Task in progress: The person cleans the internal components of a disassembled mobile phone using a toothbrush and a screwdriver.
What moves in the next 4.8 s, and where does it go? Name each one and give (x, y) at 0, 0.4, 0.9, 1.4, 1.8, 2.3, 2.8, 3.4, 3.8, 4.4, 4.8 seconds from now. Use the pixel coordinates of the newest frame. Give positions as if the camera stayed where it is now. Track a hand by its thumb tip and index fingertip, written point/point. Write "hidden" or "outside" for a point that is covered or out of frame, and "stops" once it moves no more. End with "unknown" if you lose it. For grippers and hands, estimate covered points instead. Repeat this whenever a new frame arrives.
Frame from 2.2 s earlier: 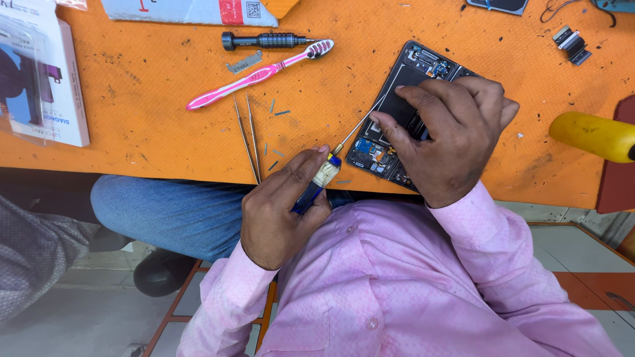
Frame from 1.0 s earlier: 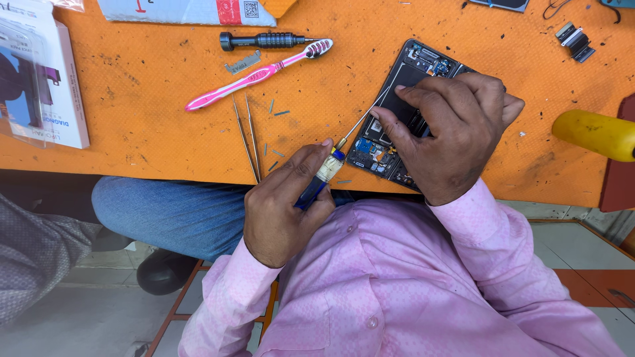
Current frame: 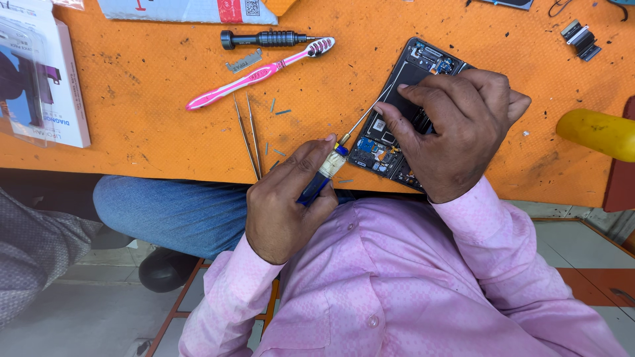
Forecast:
blue and yellow electric screwdriver tool: (332, 164) (333, 163) (333, 163) (334, 162) (335, 160) (336, 158) (338, 157) (340, 155) stops
left hand: (327, 187)/(329, 136) (328, 186)/(328, 137) (328, 186)/(329, 134) (329, 185)/(330, 133) (331, 185)/(332, 132) (331, 183)/(332, 130) (333, 182)/(333, 129) (333, 180)/(335, 126) stops
right hand: (389, 117)/(409, 98) (389, 117)/(409, 99) (390, 115)/(409, 101) (391, 116)/(410, 102) (391, 115)/(410, 101) (393, 112)/(411, 100) (394, 111)/(411, 100) stops

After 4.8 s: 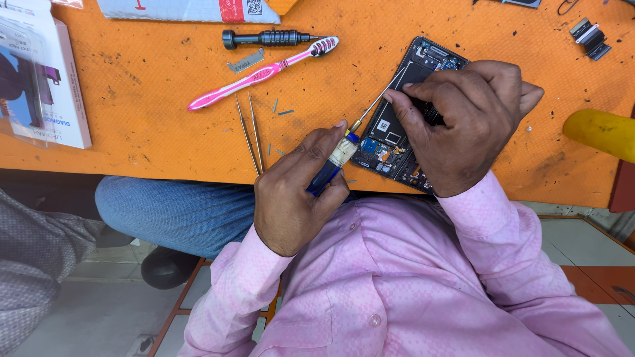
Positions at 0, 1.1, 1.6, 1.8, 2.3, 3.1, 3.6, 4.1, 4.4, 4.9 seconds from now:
blue and yellow electric screwdriver tool: (343, 151) (345, 152) (343, 154) (344, 152) (336, 150) (296, 184) (298, 218) (313, 239) stops
left hand: (338, 179)/(340, 122) (339, 180)/(342, 122) (338, 181)/(340, 124) (338, 177)/(341, 122) (334, 174)/(330, 122) (306, 205)/(280, 161) (306, 233)/(289, 194) (313, 257)/(305, 218) stops
right hand: (399, 105)/(416, 100) (399, 107)/(416, 100) (399, 107)/(416, 100) (398, 106)/(415, 101) (398, 103)/(422, 70) (417, 129)/(398, 105) (427, 181)/(468, 145) (374, 191)/(389, 173) (363, 176)/(373, 163) (358, 176)/(367, 164)

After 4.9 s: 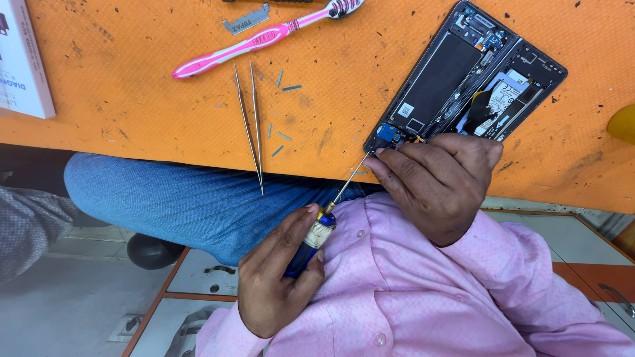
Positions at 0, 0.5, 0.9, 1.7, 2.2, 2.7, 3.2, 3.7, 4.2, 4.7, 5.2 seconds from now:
blue and yellow electric screwdriver tool: (319, 234) (320, 234) (321, 236) (322, 233) (373, 254) (398, 236) (378, 208) (376, 211) (391, 218) (414, 225) (424, 220)
left hand: (316, 255)/(310, 210) (319, 254)/(315, 209) (318, 259)/(314, 209) (321, 249)/(318, 208) (354, 274)/(392, 235) (371, 256)/(419, 220) (355, 231)/(395, 185) (351, 230)/(391, 189) (373, 237)/(405, 194) (401, 247)/(423, 199) (413, 241)/(433, 193)
right hand: (373, 165)/(385, 151) (372, 166)/(388, 151) (370, 162)/(387, 152) (372, 166)/(390, 153) (451, 230)/(462, 219) (491, 207)/(496, 209) (470, 188)/(530, 160) (449, 180)/(510, 145) (454, 182)/(524, 147) (469, 176)/(554, 132) (474, 173)/(560, 128)

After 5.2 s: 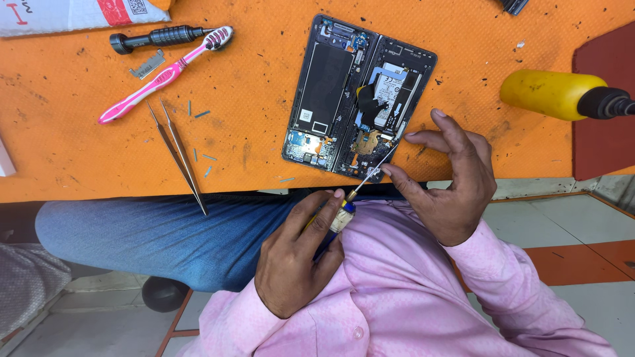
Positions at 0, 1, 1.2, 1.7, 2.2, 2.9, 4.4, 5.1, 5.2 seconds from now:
blue and yellow electric screwdriver tool: (340, 219) (364, 194) (368, 189) (378, 172) (389, 152) (271, 220) (245, 247) (278, 236) (277, 236)
disassembled foldable phone: (357, 99) (357, 99) (357, 99) (357, 99) (357, 99) (357, 99) (337, 118) (367, 114) (367, 114)
left hand: (339, 240)/(338, 193) (357, 218)/(359, 166) (361, 213)/(361, 160) (368, 198)/(371, 141) (373, 178)/(381, 121) (274, 237)/(265, 191) (255, 267)/(228, 226) (283, 255)/(264, 216) (283, 255)/(264, 216)
right hand: (387, 167)/(435, 111) (403, 135)/(450, 89) (403, 133)/(452, 84) (405, 119)/(464, 63) (409, 115)/(461, 70) (411, 144)/(444, 105) (305, 172)/(315, 81) (306, 168)/(312, 156) (307, 167)/(313, 156)

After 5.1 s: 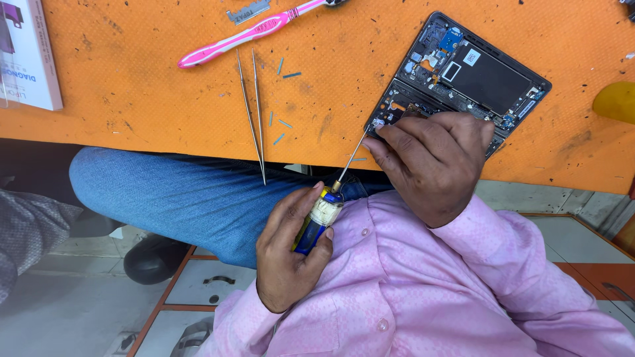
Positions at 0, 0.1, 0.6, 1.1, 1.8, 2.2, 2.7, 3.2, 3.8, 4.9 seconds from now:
blue and yellow electric screwdriver tool: (325, 211) (325, 211) (327, 210) (334, 201) (346, 180) (340, 187) (296, 216) (294, 219) (371, 209) (389, 200)
disassembled foldable phone: (451, 97) (451, 97) (453, 97) (456, 98) (458, 97) (459, 97) (462, 74) stops
left hand: (326, 232)/(316, 187) (326, 232)/(316, 187) (329, 230)/(317, 186) (336, 220)/(324, 176) (345, 205)/(336, 152) (341, 210)/(330, 161) (301, 233)/(284, 191) (305, 239)/(284, 191) (360, 231)/(376, 186) (373, 221)/(399, 175)
right hand: (369, 144)/(383, 132) (370, 143)/(384, 131) (372, 143)/(387, 132) (371, 144)/(390, 133) (369, 142)/(392, 131) (370, 140)/(392, 128) (365, 163)/(362, 151) (432, 188)/(482, 158) (442, 156)/(508, 110) (451, 156)/(499, 111)

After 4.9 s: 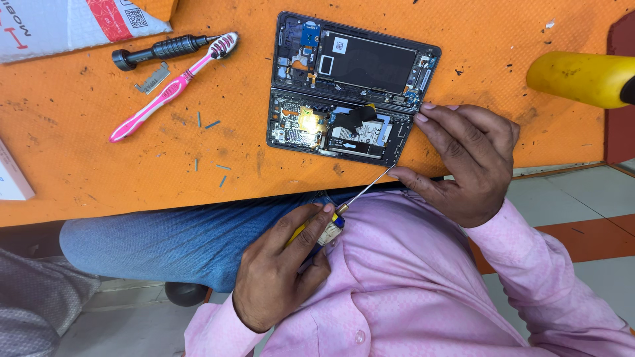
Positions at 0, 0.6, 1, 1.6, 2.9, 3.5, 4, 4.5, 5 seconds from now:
blue and yellow electric screwdriver tool: (328, 231) (340, 227) (353, 219) (368, 213) (321, 226) (333, 228) (338, 229) (343, 231) (344, 236)
left hand: (321, 253)/(329, 207) (336, 249)/(339, 200) (346, 240)/(347, 191) (362, 236)/(358, 188) (307, 250)/(326, 202) (321, 251)/(334, 204) (333, 257)/(342, 211) (338, 253)/(345, 207) (337, 259)/(345, 210)
right hand: (389, 170)/(421, 117) (390, 167)/(423, 118) (390, 162)/(442, 104) (393, 167)/(447, 106) (394, 175)/(440, 115) (393, 169)/(440, 108) stops

